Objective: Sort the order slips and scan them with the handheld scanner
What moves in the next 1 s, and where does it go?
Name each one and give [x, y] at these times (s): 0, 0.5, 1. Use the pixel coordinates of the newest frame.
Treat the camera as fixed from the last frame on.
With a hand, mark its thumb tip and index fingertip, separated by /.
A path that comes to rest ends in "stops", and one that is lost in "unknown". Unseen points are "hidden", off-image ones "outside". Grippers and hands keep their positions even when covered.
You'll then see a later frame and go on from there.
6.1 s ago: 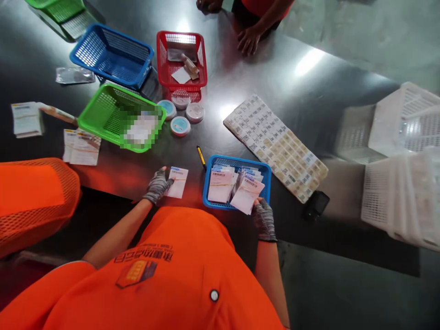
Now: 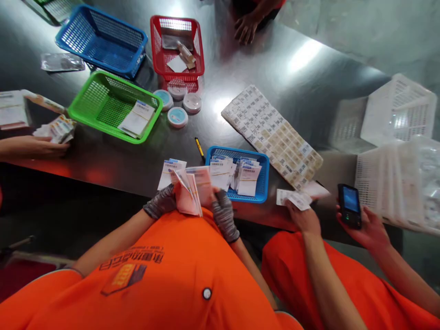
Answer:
stack of white order slips: [190, 191] [179, 190] [191, 191]
left hand: [178, 185]/[193, 183] [171, 181]/[180, 177] [178, 185]/[196, 182]

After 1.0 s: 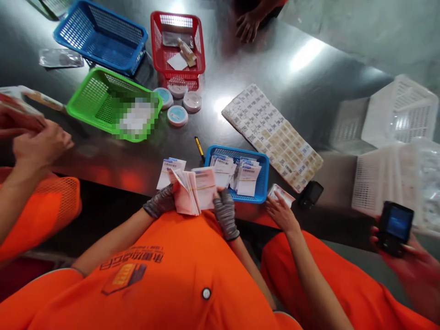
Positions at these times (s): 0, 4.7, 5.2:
stack of white order slips: [190, 191] hidden [171, 195]
right hand: [272, 207]/[263, 207] [199, 176]/[199, 173] [222, 179]/[227, 175]

